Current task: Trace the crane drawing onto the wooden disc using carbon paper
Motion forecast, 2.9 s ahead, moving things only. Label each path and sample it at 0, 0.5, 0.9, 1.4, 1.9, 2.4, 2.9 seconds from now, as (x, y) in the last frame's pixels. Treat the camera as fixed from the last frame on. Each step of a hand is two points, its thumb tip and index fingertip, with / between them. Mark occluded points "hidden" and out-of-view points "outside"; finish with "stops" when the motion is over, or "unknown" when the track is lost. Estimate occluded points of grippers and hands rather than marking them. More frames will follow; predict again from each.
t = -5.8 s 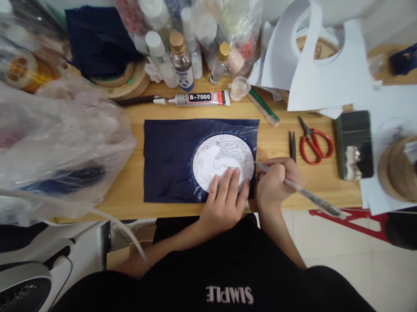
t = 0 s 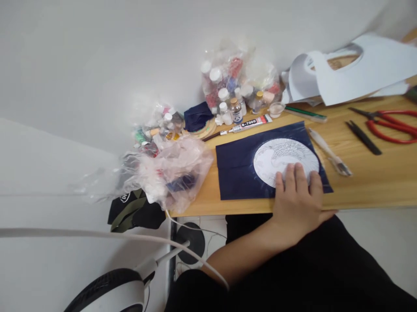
left hand: (339, 205)/(313, 171) (339, 206)/(312, 172) (338, 209)/(315, 171) (346, 206)/(316, 170) (351, 207)/(315, 167) (350, 207)/(316, 168) (348, 210)/(315, 170)

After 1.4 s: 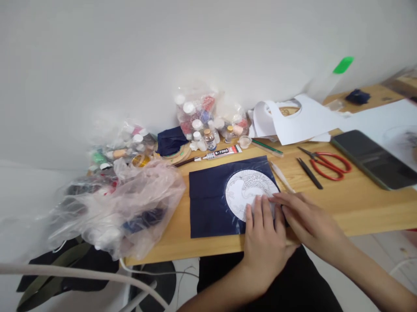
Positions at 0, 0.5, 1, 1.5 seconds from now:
right hand: (284, 207)/(272, 199) (278, 206)/(270, 201) (277, 203)/(272, 200) (276, 203)/(272, 199)

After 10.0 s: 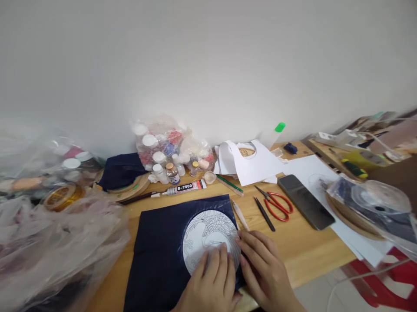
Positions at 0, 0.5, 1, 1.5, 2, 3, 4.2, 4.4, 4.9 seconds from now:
clear ballpoint pen: (242, 221) (241, 216) (240, 212) (274, 230) (284, 241) (283, 255) (281, 253) stops
right hand: (246, 258)/(234, 244) (241, 258)/(231, 246) (245, 218)/(235, 201) (238, 211)/(235, 226) (254, 206)/(238, 217) (245, 229)/(239, 235) stops

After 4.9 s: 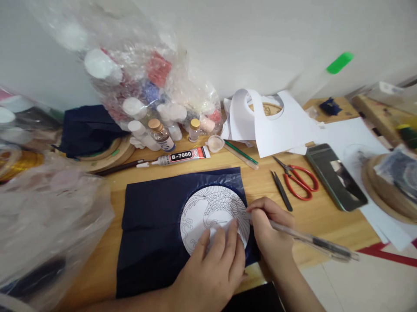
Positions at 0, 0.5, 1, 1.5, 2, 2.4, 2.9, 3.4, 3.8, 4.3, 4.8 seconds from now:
clear ballpoint pen: (298, 235) (301, 236) (297, 235) (298, 233) (298, 234) (298, 234) (298, 233) (298, 231) (299, 232) (300, 231) (302, 225)

